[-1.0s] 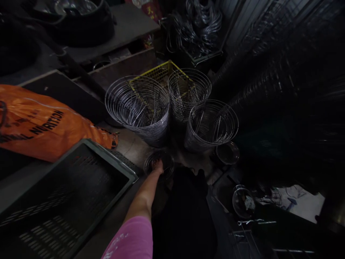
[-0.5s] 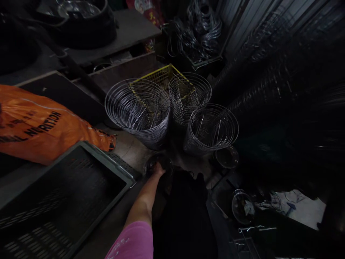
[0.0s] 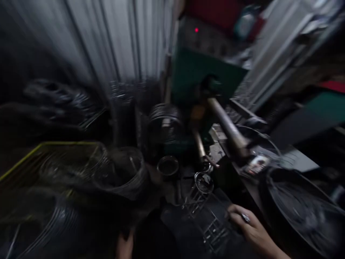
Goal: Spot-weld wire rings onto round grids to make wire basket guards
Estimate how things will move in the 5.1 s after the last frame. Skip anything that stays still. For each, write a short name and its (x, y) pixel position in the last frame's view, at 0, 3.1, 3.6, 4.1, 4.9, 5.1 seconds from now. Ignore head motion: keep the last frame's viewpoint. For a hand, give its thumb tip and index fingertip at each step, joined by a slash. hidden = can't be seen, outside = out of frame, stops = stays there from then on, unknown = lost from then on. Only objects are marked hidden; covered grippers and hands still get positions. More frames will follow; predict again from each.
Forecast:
round wire grid basket: (208, 219) hidden (209, 243) (220, 258) (218, 252) (218, 252)
wire ring with two crossbars: hidden hidden (263, 140) outside outside outside
right hand: (230, 214)/(229, 224) (240, 144)/(241, 151) (261, 157)/(263, 160) outside (337, 251)/(326, 253) (338, 245)/(324, 251)

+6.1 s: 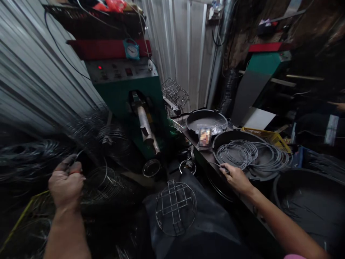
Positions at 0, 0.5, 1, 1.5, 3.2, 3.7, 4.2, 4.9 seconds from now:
wire ring with two crossbars: (220, 181) (171, 194) (175, 201) (175, 203) (171, 202) (174, 205) (174, 205) (175, 207)
plain wire ring: (86, 176) (165, 197) hidden hidden hidden hidden hidden hidden
left hand: (81, 161)/(77, 157) (139, 211)/(140, 206) (152, 208)/(153, 203) (157, 209)/(156, 200) (170, 233)/(160, 202) (154, 210)/(151, 203) (158, 209)/(157, 201) (170, 229)/(154, 203)
right hand: (221, 168)/(218, 168) (189, 168)/(187, 170) (187, 183)/(187, 184) (188, 186)/(185, 185) (187, 197)/(179, 187) (189, 189)/(186, 188) (187, 190)/(183, 184) (188, 196)/(184, 186)

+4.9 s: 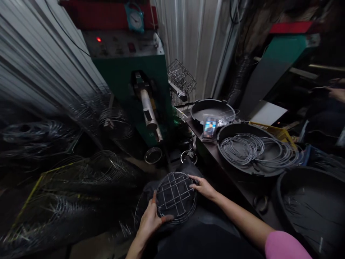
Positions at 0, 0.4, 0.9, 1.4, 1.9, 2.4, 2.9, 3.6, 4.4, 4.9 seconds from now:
round wire grid basket: (176, 198) (176, 198) (178, 195) (178, 195) (178, 195) (177, 193) (178, 192) (184, 195) (179, 192) (179, 192)
wire ring with two crossbars: (176, 195) (175, 194) (169, 181) (174, 177) (171, 175) (177, 191) (196, 179) (205, 178) (199, 162) (177, 170)
left hand: (171, 214)/(155, 189) (166, 209)/(148, 190) (174, 201)/(184, 190) (147, 186)/(148, 175) (139, 174)/(153, 174) (164, 181)/(162, 175) (176, 168)/(173, 163) (196, 167)/(195, 166) (186, 157)/(184, 155) (167, 174)/(164, 168)
right hand: (189, 186)/(186, 176) (190, 186)/(189, 175) (185, 163)/(182, 164) (193, 165)/(190, 163) (193, 165)/(188, 163) (185, 182)/(182, 183) (187, 183)/(185, 184) (193, 188)/(190, 187) (208, 181)/(204, 178) (195, 169)/(192, 167)

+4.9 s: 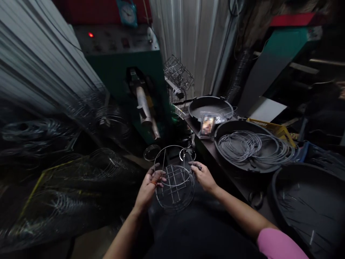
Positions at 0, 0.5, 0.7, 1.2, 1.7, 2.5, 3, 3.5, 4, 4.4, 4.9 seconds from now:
round wire grid basket: (175, 188) (172, 188) (172, 188) (172, 187) (172, 188) (172, 191) (172, 193) (172, 192) (173, 191) (174, 193) (166, 208)
wire ring with two crossbars: (172, 166) (169, 183) (170, 183) (171, 183) (171, 186) (170, 189) (171, 190) (172, 190) (173, 188) (174, 189) (166, 209)
left hand: (162, 170)/(160, 165) (157, 181)/(155, 174) (157, 181)/(156, 175) (159, 182)/(158, 175) (159, 183)/(158, 177) (155, 190)/(156, 184) (156, 192)/(155, 185) (166, 206)/(153, 184) (156, 182)/(151, 173) (176, 163)/(174, 170) (162, 184)/(163, 183)
right hand: (191, 166)/(188, 164) (186, 173)/(183, 166) (186, 175)/(182, 168) (187, 176)/(184, 171) (188, 179)/(183, 173) (187, 179)/(182, 174) (186, 189)/(182, 174) (186, 201)/(184, 174) (194, 160)/(191, 157) (196, 158)/(196, 157) (195, 183)/(193, 180)

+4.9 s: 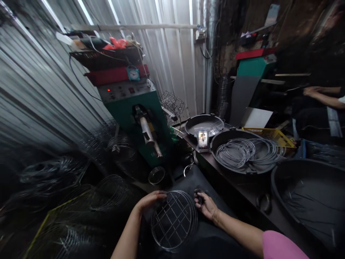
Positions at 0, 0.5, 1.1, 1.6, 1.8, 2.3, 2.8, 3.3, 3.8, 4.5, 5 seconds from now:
round wire grid basket: (174, 220) (177, 229) (167, 177) (168, 173) (169, 173) (168, 172) (165, 169) (162, 167) (162, 165) (158, 161) (159, 161)
left hand: (167, 197)/(169, 197) (169, 209)/(167, 198) (165, 183)/(157, 169) (169, 177)/(163, 165) (168, 177)/(164, 166) (166, 176)/(161, 165) (163, 173)/(158, 162) (159, 169)/(154, 159) (158, 165)/(154, 157) (157, 159)/(151, 153) (158, 158)/(152, 152)
right hand: (198, 193)/(196, 191) (201, 191)/(199, 189) (198, 181)/(197, 181) (175, 171)/(173, 167) (174, 172)/(170, 169) (172, 177)/(167, 174) (169, 172)/(165, 172) (164, 168)/(160, 168) (164, 163)/(159, 163) (164, 155)/(162, 155) (181, 163)/(180, 162)

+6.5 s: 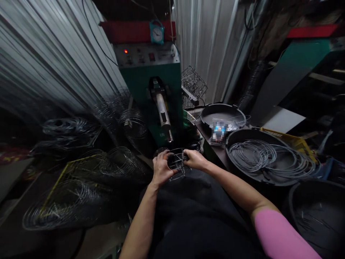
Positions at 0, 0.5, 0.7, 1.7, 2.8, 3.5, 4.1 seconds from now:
round wire grid basket: (177, 164) (179, 167) (178, 167) (172, 154) (171, 145) (169, 147) (168, 148)
left hand: (177, 168)/(173, 154) (177, 169)/(174, 158) (177, 169)/(174, 157) (170, 156)/(167, 146) (168, 146)/(163, 138) (166, 146)/(160, 138) (163, 156)/(151, 147)
right hand: (185, 162)/(182, 160) (184, 170)/(178, 166) (183, 169)/(178, 166) (174, 155)/(170, 154) (185, 156)/(185, 154) (198, 168)/(197, 166) (202, 179)/(199, 178)

